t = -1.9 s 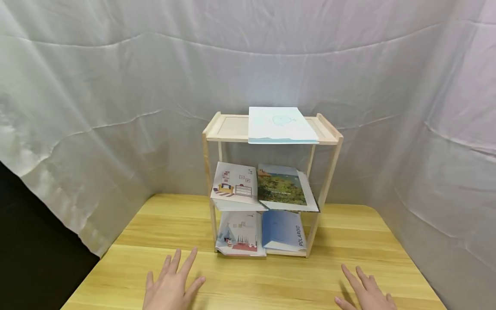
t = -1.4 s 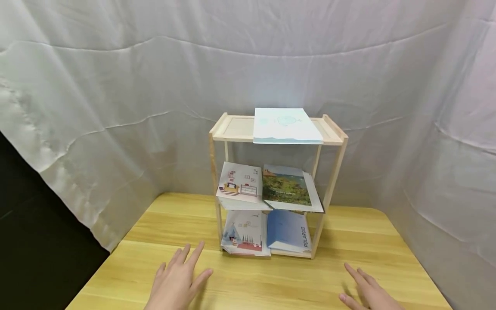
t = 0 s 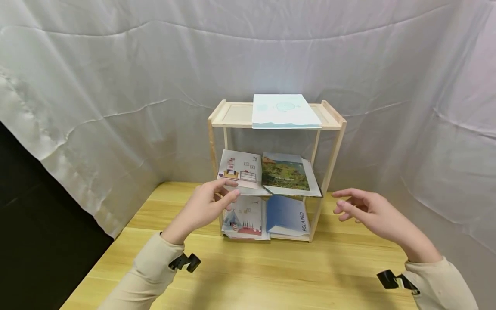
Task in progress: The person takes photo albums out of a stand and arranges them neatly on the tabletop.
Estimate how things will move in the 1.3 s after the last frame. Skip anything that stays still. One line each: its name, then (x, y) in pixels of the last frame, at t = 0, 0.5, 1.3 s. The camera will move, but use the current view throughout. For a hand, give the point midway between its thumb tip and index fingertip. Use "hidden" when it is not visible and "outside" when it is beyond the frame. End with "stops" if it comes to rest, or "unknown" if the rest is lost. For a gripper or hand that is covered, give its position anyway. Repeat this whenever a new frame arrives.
left hand: (241, 189) (248, 174) (251, 148)
right hand: (337, 201) (331, 177) (327, 149)

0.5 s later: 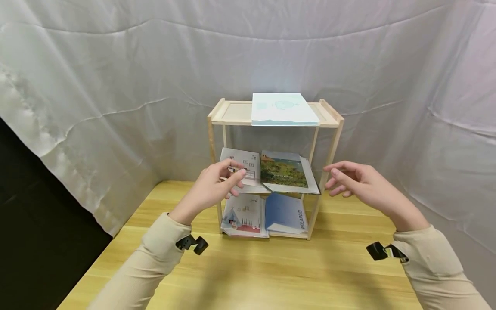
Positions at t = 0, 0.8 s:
left hand: (248, 171) (251, 145)
right hand: (329, 174) (325, 146)

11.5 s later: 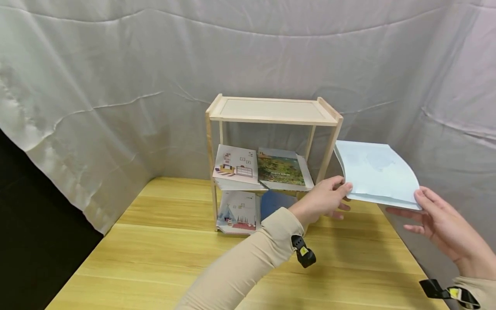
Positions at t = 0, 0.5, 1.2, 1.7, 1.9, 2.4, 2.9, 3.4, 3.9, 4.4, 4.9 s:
light blue photo album: (377, 172) (364, 190) (353, 213) (345, 216) (343, 214) (339, 213) stops
left hand: (351, 190) (344, 205) (335, 220) (331, 225) (330, 227) (327, 228) (326, 233) (331, 239) (334, 241) stops
right hand: (408, 192) (393, 204) (376, 220) (370, 228) (367, 228) (359, 229) (356, 235) (359, 235) (359, 237) stops

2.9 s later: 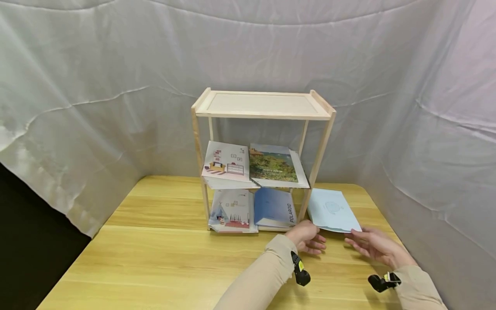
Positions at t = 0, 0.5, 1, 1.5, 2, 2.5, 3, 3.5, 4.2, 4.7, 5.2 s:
left hand: (321, 229) (325, 235) (329, 237) (330, 238) (329, 240) (328, 239) (321, 234) (310, 228) (294, 219) (279, 209) (271, 199)
right hand: (351, 231) (353, 231) (353, 233) (354, 234) (355, 236) (356, 239) (351, 231) (346, 224) (335, 216) (324, 211) (315, 202)

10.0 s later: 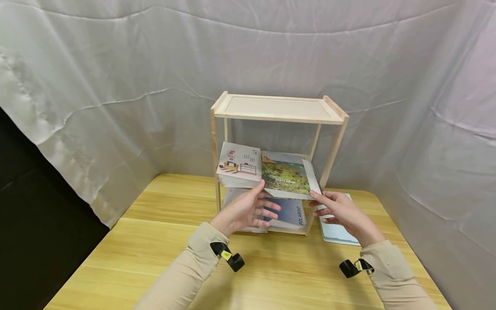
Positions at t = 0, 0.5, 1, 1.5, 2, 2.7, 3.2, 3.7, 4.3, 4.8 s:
landscape painting photo album: (290, 175) (291, 175) (289, 175) (289, 170) (290, 169) (294, 175) (291, 183) (291, 187) (294, 196) (304, 203)
left hand: (272, 190) (272, 192) (270, 192) (268, 191) (267, 194) (271, 204) (270, 216) (272, 221) (275, 232) (281, 241)
right hand: (312, 197) (312, 197) (312, 200) (311, 200) (309, 205) (314, 209) (313, 214) (312, 216) (318, 223) (328, 231)

